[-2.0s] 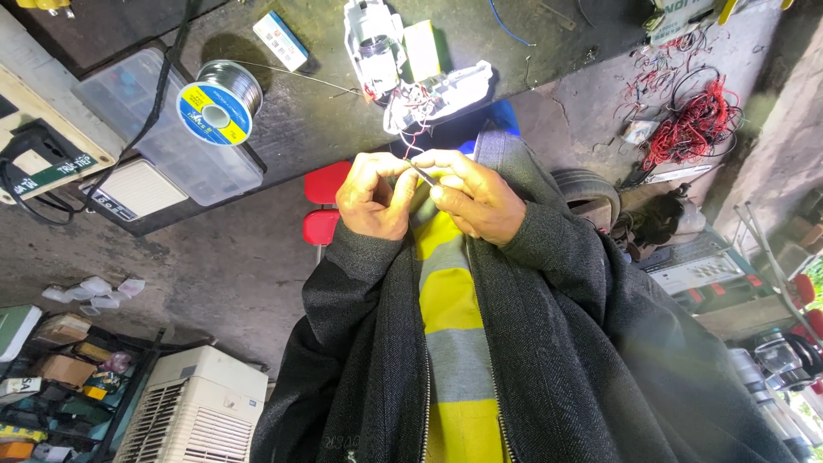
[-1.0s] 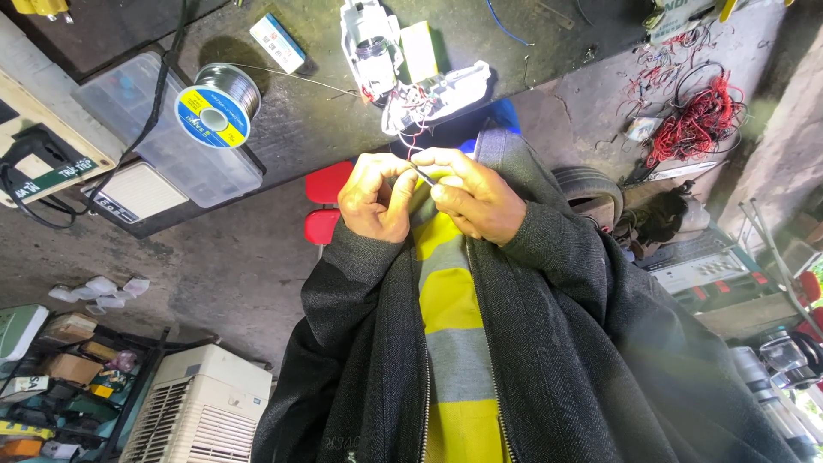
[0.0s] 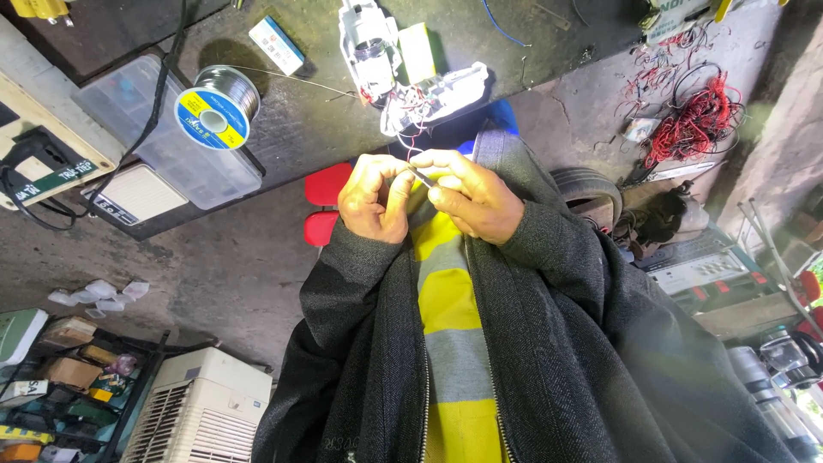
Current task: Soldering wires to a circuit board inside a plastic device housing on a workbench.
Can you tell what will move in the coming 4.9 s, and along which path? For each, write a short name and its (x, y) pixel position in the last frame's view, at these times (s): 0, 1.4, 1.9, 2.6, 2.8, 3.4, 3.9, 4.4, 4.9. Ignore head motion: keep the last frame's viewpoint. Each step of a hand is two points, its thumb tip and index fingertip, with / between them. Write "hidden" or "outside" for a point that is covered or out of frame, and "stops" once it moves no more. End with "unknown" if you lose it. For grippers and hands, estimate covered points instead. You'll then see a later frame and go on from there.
small metal blade: (423, 177) (490, 113) outside outside hidden hidden hidden hidden hidden
metal tweezers: hidden hidden outside outside outside outside outside (443, 167) (428, 181)
left hand: (406, 167)/(408, 172) (390, 162)/(398, 159) (390, 162)/(392, 158) (398, 161)/(397, 153) (403, 160)/(401, 154) (404, 173)/(407, 163) (394, 171)/(395, 165) (391, 172)/(398, 164) (395, 174)/(401, 171)
right hand: (434, 193)/(414, 158) (499, 131)/(489, 95) outside outside outside outside outside (466, 177)/(450, 161) (445, 188)/(436, 167)

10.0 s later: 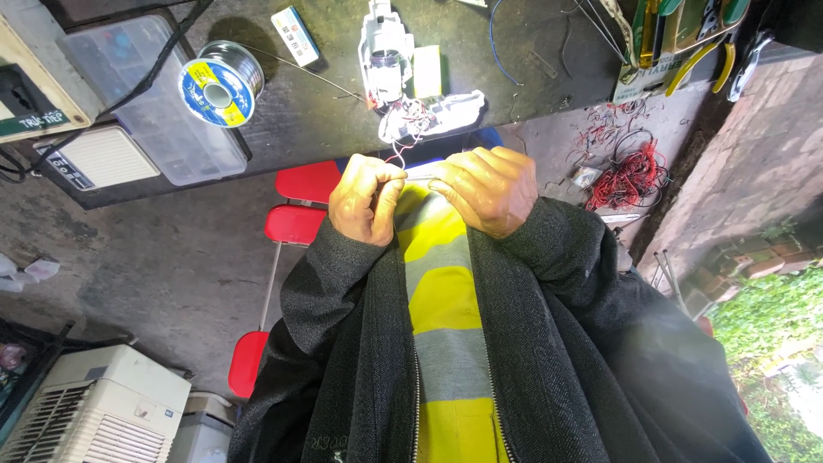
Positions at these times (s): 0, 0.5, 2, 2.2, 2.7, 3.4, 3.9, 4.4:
metal tweezers: (426, 179) (425, 178) (440, 170) (429, 172) stops

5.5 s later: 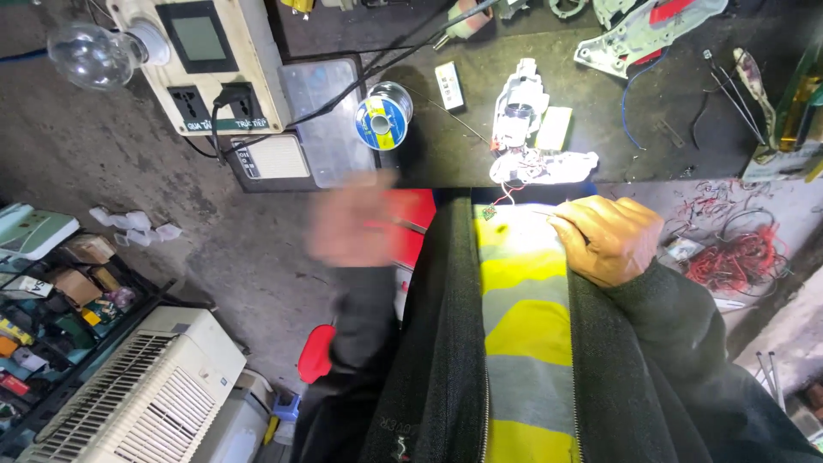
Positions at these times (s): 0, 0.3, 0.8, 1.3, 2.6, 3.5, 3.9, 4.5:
metal tweezers: (547, 215) (542, 217) (545, 220) (528, 215) (551, 216) (535, 219) stops
small green circuit board: (489, 212) (489, 212) (489, 212) (489, 212) (507, 211) stops
left hand: (414, 190)/(397, 173) (155, 105)/(132, 86) (171, 85)/(141, 75) (479, 222)/(473, 206) (501, 210)/(509, 209) (510, 214)/(516, 214) stops
right hand: (558, 221)/(551, 212) (549, 215)/(552, 217) (547, 222)/(549, 219) (545, 219)/(533, 210) (560, 214)/(558, 209) (545, 224)/(544, 214) (542, 223)/(542, 215) (550, 228)/(544, 216)

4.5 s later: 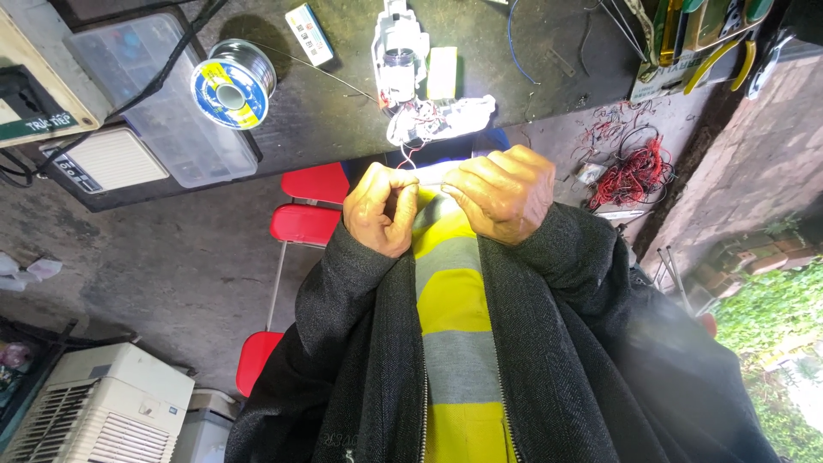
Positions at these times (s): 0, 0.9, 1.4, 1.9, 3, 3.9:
metal tweezers: (436, 184) (506, 157) (557, 83) (565, 45) (584, 59) (584, 59)
small green circuit board: (415, 181) (405, 177) (404, 175) (395, 170) stops
small white and blue flux box: (310, 35) (310, 35) (310, 35) (310, 35) (306, 45) (331, 143)
thin red lead wire: (406, 158) (400, 156) (405, 158) (396, 153) (370, 172) (370, 172)
left hand: (412, 181)/(416, 180) (389, 169)/(394, 168) (386, 167)/(392, 170) (377, 161)/(379, 152) (339, 168)/(339, 155) (323, 153)/(324, 124)
right hand: (451, 191)/(443, 178) (488, 149)/(486, 151) (556, 91)/(560, 76) (576, 47)/(579, 36) (318, 78)/(301, 14) (347, 137)/(346, 140)

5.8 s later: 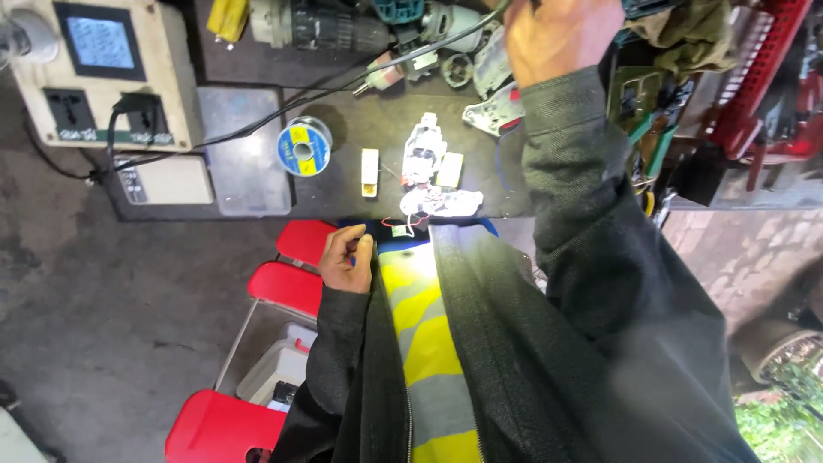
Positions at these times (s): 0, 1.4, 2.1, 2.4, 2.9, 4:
blue-handled soldering iron: hidden (505, 247) (454, 226) (446, 215) (436, 212) (430, 215)
left hand: (365, 239)/(363, 227) (390, 222)/(382, 212) (373, 205)/(372, 204) stops
right hand: outside (514, 250)/(510, 243) (435, 218)/(436, 211) (423, 214)/(425, 206) (416, 211)/(420, 200) (410, 214)/(413, 202)

